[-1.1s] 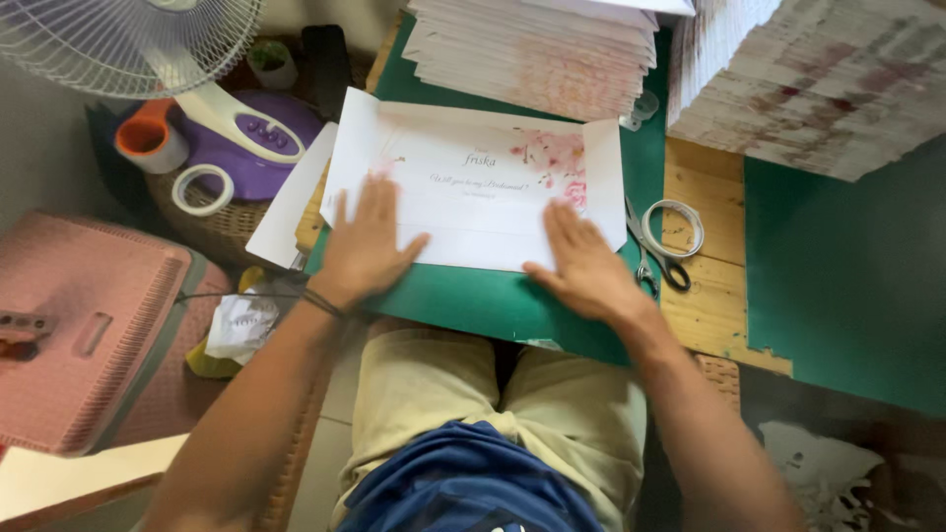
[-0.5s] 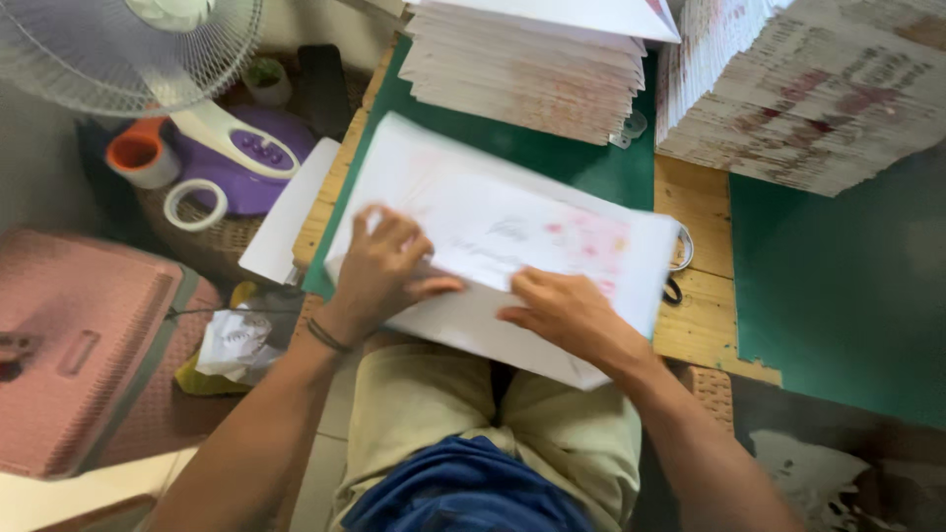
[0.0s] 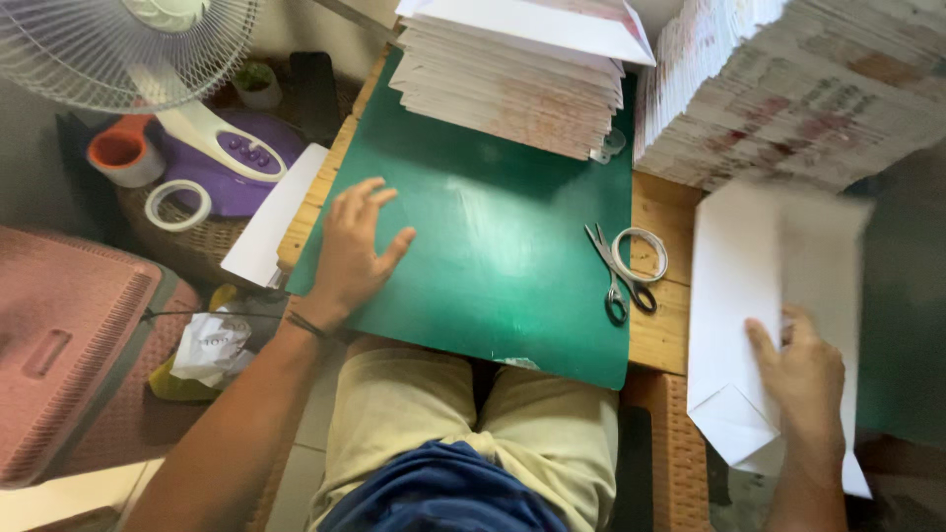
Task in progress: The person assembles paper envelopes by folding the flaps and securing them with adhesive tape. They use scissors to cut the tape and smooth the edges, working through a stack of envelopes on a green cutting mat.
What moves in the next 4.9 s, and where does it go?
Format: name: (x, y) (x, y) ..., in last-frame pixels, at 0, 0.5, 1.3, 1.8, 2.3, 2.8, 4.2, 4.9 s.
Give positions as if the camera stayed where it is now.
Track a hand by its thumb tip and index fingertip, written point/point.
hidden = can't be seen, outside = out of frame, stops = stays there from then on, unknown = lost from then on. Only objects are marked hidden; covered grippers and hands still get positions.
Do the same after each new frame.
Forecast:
floral envelope printed 'friska': (774, 322) outside outside outside outside hidden hidden hidden
floral envelope printed 'adek bunga': (526, 25) (526, 25) (467, 253) (479, 249) (473, 244) (470, 242) (477, 235) (478, 232)
left hand: (412, 233)/(391, 194) (413, 250)/(399, 219) (422, 263)/(409, 240) (396, 311)/(379, 228) (381, 251)/(387, 220) (382, 250)/(386, 219) (388, 246)/(385, 217) (388, 244)/(386, 217)
right hand: (753, 322)/(788, 310) (541, 133)/(562, 80) (531, 309)/(533, 294) (529, 320)/(549, 270) (610, 261)/(618, 231) (601, 266)/(626, 224) (596, 267)/(611, 237) (598, 266)/(610, 236)

